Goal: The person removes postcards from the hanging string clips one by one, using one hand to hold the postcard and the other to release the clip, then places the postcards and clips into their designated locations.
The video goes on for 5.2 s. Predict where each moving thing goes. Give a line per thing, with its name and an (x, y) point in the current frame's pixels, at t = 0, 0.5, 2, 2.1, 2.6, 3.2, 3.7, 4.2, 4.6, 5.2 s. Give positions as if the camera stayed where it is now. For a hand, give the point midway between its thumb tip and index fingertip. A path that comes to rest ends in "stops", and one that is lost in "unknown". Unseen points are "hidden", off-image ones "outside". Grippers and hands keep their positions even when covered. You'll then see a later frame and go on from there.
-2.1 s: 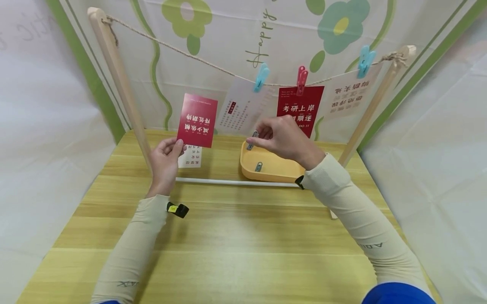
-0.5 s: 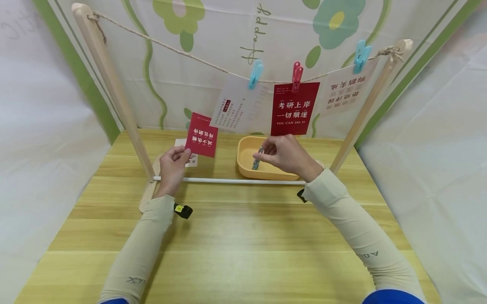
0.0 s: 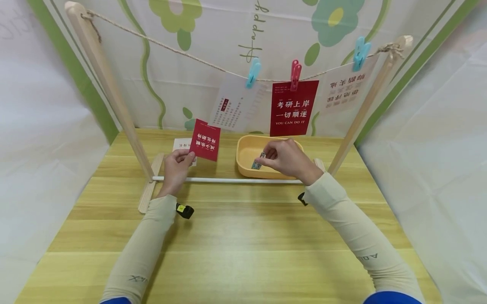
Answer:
red postcard with two lines of text: (205, 140) (210, 142) (213, 154) (213, 154) (214, 157) stops
gray clothespin: (260, 160) (264, 162) (267, 161) (268, 160) (269, 156) (267, 167) stops
left hand: (191, 152) (195, 154) (200, 166) (200, 168) (198, 167) (204, 158) (207, 153) (208, 148) (207, 141) (205, 127)
right hand: (260, 162) (264, 163) (266, 161) (266, 160) (268, 155) (265, 157) (260, 159) (260, 157) (260, 155) (261, 148)

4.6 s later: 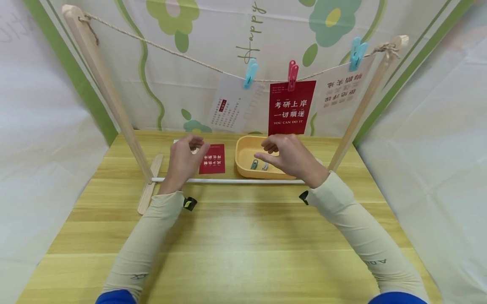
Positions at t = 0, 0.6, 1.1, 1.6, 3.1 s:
left hand: (205, 142) (203, 127) stops
right hand: (259, 155) (259, 148) (259, 143) (258, 137) (257, 83)

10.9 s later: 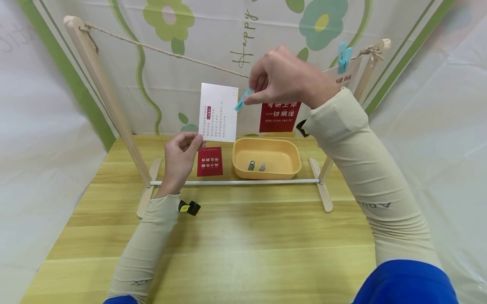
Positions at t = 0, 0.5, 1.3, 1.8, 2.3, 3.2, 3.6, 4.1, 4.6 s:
white postcard with red label: (218, 112) (217, 116) (216, 122) (211, 132) (211, 140) (199, 161) (192, 169) (186, 182) (178, 191)
light blue clothespin: (243, 101) (244, 110) (247, 123) (250, 135) (251, 143) (254, 155) (256, 160) stops
left hand: (200, 135) (199, 138) (197, 144) (193, 152) (191, 161) (178, 183) (172, 191) (165, 204) (156, 214)
right hand: (251, 99) (251, 108) (253, 123) (254, 135) (255, 145) (257, 156) (259, 163) (263, 164) (263, 163)

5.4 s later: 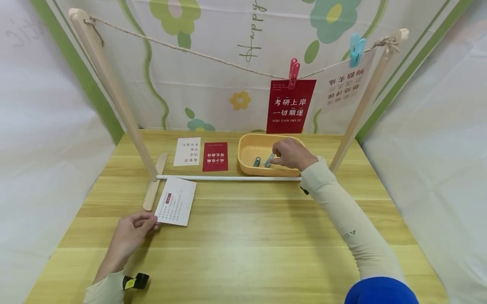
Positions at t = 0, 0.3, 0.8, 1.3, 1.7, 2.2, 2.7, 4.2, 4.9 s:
white postcard with red label: (176, 201) (172, 202) (168, 203) stops
left hand: (153, 220) (150, 220) (147, 222) (145, 221) (148, 217) (164, 204) (179, 194) (232, 168) (242, 149)
right hand: (273, 161) (272, 164) (270, 163) (270, 164) (272, 161) (275, 161) (284, 163) (295, 145) (295, 126)

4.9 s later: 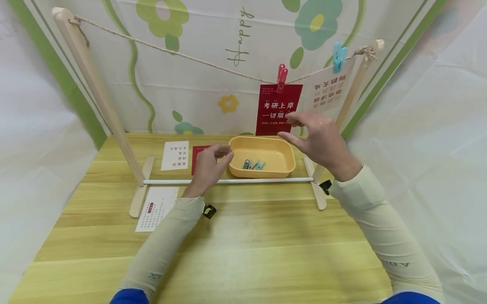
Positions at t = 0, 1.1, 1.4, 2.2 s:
left hand: (232, 151) (250, 139) (254, 136) (258, 137)
right hand: (284, 128) (284, 84) (286, 76) (283, 70)

